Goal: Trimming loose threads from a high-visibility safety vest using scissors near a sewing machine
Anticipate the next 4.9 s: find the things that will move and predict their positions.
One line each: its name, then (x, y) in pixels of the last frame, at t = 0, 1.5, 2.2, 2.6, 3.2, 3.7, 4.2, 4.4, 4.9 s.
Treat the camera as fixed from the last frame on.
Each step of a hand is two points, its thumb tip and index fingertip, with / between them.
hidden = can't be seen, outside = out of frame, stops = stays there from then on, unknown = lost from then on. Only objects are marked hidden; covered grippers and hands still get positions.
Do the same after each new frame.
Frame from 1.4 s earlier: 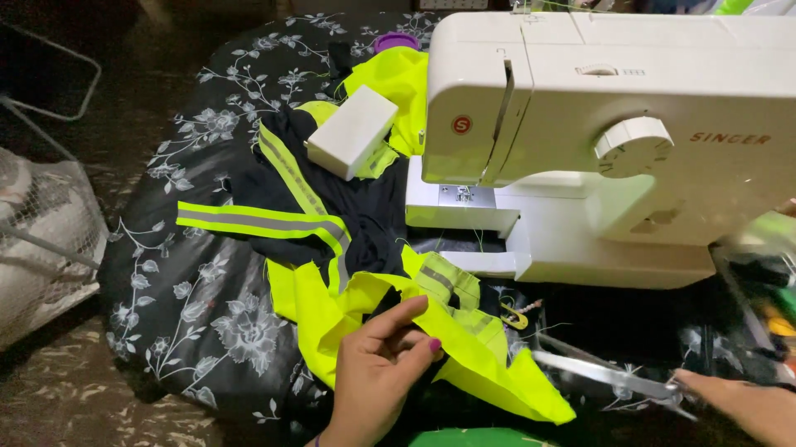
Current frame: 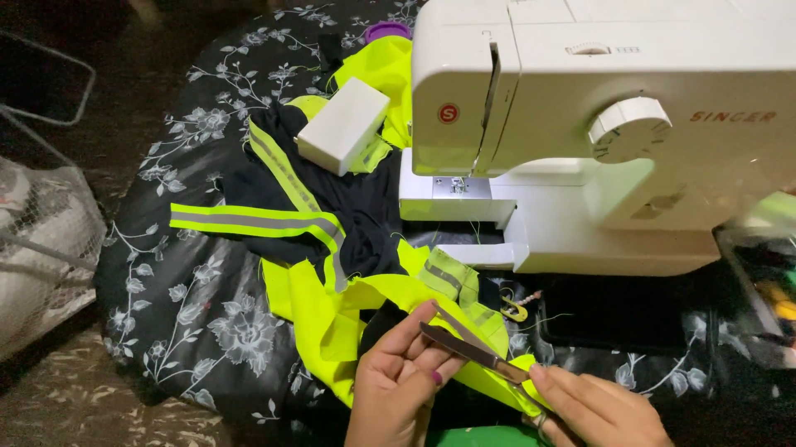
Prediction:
large metal scissors: (500, 366) (504, 366) (500, 370) (499, 368) (562, 342) (532, 326) (487, 307) hidden hidden
neon yellow and black safety vest: (367, 292) (367, 289) (366, 291) (365, 292) (364, 295) (361, 300) (350, 308) (343, 316) (334, 317)
left hand: (446, 364)/(434, 305) (442, 349)/(442, 301) (444, 350)/(447, 303) (446, 352)/(449, 307) (457, 363)/(459, 324) (363, 323)/(331, 291) (357, 341)/(357, 344) (345, 366)/(350, 369) (341, 374)/(347, 373)
right hand: (540, 415)/(535, 372) (541, 414)/(532, 372) (522, 426)/(525, 375) (522, 419)/(526, 377) (598, 392)/(600, 371) (566, 380)/(573, 366) (497, 333)/(488, 306) (424, 341)/(430, 298) (423, 348)/(419, 328)

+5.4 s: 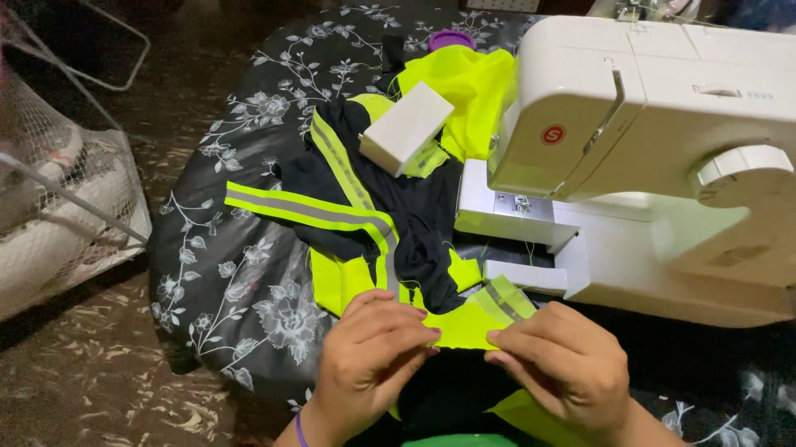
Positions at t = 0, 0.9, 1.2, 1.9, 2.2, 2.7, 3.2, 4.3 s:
neon yellow and black safety vest: (413, 310) (425, 322) (430, 327) (412, 331) (412, 331) (415, 318) (418, 315) (457, 309)
left hand: (435, 346)/(436, 335) (417, 299)/(420, 302) (449, 363)/(431, 305) (438, 388)/(431, 393) (442, 395)/(436, 395) (445, 363)/(450, 360) (451, 354)/(460, 328) (443, 308)/(449, 299)
right hand: (489, 355)/(490, 339) (506, 349)/(504, 353) (511, 372)/(505, 354) (493, 401)/(499, 380) (480, 397)/(483, 370) (505, 365)/(503, 366) (514, 354)/(506, 369) (622, 363)/(607, 346)

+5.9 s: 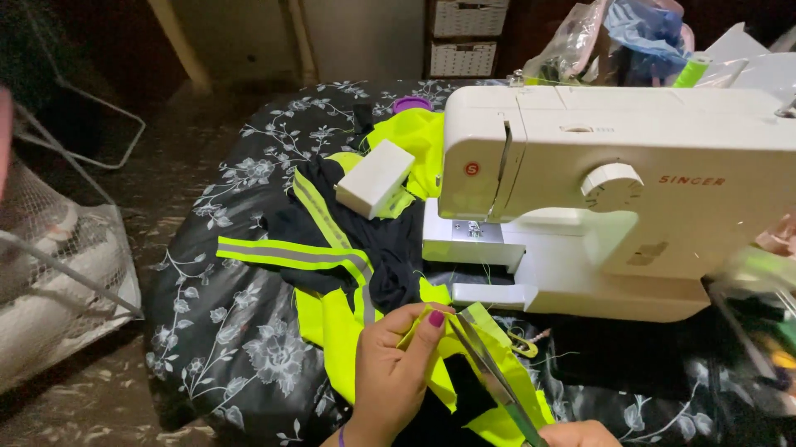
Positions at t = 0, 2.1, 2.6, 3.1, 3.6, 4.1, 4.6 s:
large metal scissors: hidden (508, 398) (560, 374) (572, 396) (552, 384) (552, 384) hidden
small yellow thread snips: (522, 344) (522, 344) (522, 344) (522, 344) (528, 336) (535, 304) (476, 340)
neon yellow and black safety vest: (373, 313) (375, 317) (381, 312) (392, 306) (395, 308) (382, 302) (382, 292)
left hand: (440, 313)/(456, 316) (437, 319)/(455, 320) (433, 318)/(450, 320) (414, 318)/(430, 326) (455, 348)/(446, 336) (440, 311)/(449, 314) (444, 304)/(452, 307)

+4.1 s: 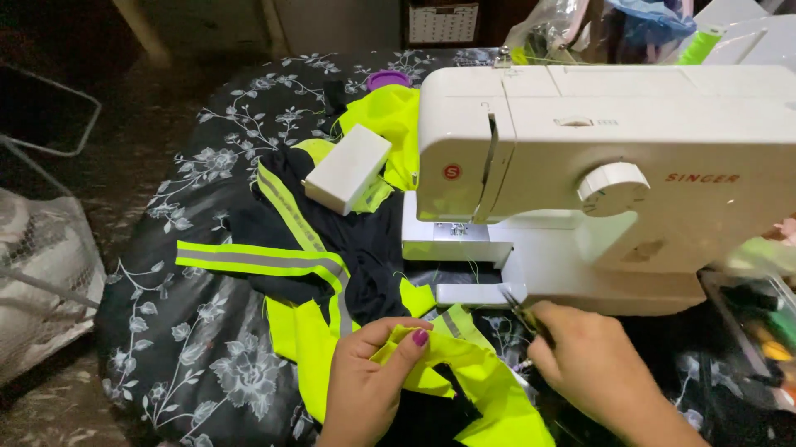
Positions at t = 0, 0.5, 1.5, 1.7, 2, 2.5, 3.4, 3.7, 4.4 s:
small yellow thread snips: (527, 318) (464, 373) (462, 369) (463, 362) (511, 327) (469, 370) (478, 370) (477, 365) (483, 370)
left hand: (424, 331)/(433, 331) (428, 322)/(437, 323) (427, 327)/(437, 330) (431, 330)/(439, 333) (433, 336)/(439, 346) (423, 325)/(433, 332) (421, 323)/(432, 329) stops
right hand: (540, 341)/(542, 332) (451, 397)/(442, 401) (452, 392)/(443, 388) (453, 381)/(435, 365) (499, 336)/(484, 349) (457, 391)/(452, 399) (464, 391)/(450, 394) (461, 386)/(432, 370) (471, 394)/(454, 396)

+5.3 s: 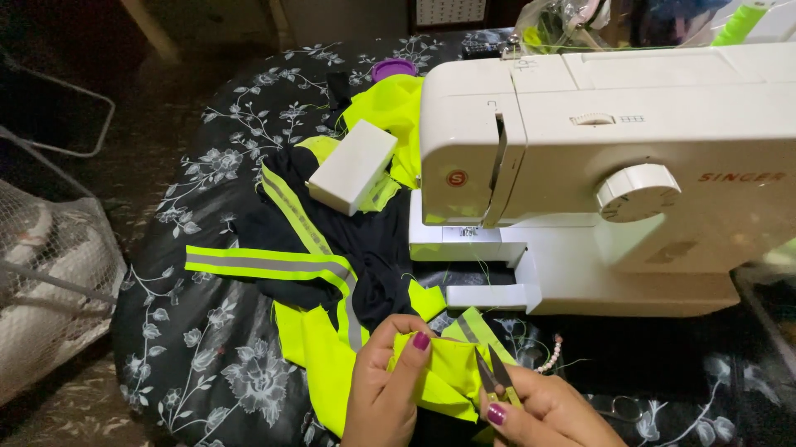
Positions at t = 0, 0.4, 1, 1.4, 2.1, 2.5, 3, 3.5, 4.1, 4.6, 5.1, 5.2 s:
small yellow thread snips: (500, 389) (504, 379) (503, 390) (510, 381) (607, 334) (502, 391) (495, 397) (500, 404) (500, 401) (505, 395) (505, 404) (504, 403)
left hand: (424, 330)/(436, 339) (423, 331)/(437, 342) (419, 330)/(434, 341) (421, 333)/(435, 344) (404, 334)/(420, 346) (456, 369)/(405, 358) (456, 369)/(406, 369) (454, 370)/(406, 372) (456, 370)/(407, 372) (471, 374)/(421, 374) (466, 369)/(417, 368) (466, 370)/(416, 368)
right hand: (485, 404)/(473, 413) (489, 389)/(463, 390) (488, 410)/(491, 428) (491, 398)/(458, 388) (586, 325)/(565, 337) (487, 405)/(472, 416) (480, 411)/(472, 426) (489, 419)/(474, 430) (489, 418)/(466, 423) (492, 413)/(469, 419) (497, 422)/(490, 435) (494, 422)/(490, 438)

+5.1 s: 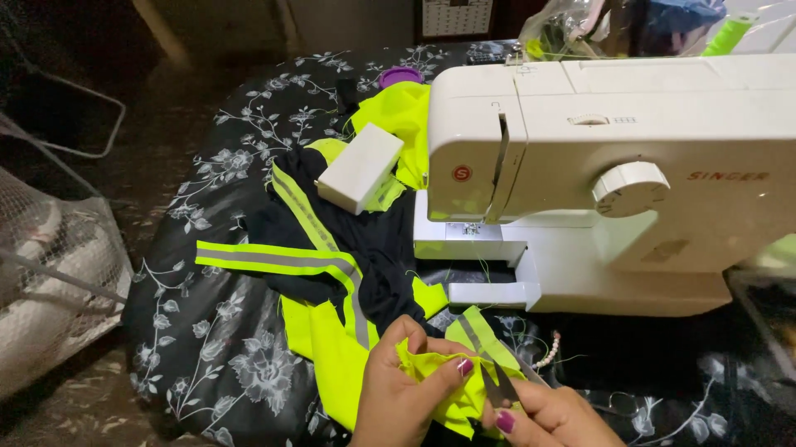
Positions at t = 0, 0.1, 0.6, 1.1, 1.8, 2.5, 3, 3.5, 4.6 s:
small yellow thread snips: (504, 397) (503, 396) (502, 398) (501, 398) (500, 396) (518, 382) (490, 392) (493, 393) (518, 414)
neon yellow and black safety vest: (374, 325) (374, 324) (374, 325) (375, 324) (374, 322) (376, 318) (377, 318) (377, 318) (379, 341)
left hand: (466, 359)/(419, 358) (466, 360)/(418, 358) (468, 363)/(418, 367) (467, 362)/(416, 367) (467, 361)/(416, 366) (447, 353)/(408, 359) (450, 353)/(414, 360) (451, 354)/(414, 361) (432, 397)/(423, 403)
right hand: (496, 414)/(488, 427) (493, 415)/(489, 430) (492, 412)/(484, 427) (492, 415)/(475, 415) (491, 413)/(479, 420) (507, 401)/(496, 417) (481, 408)/(461, 406) (483, 407)/(466, 403) (488, 390)/(491, 386)

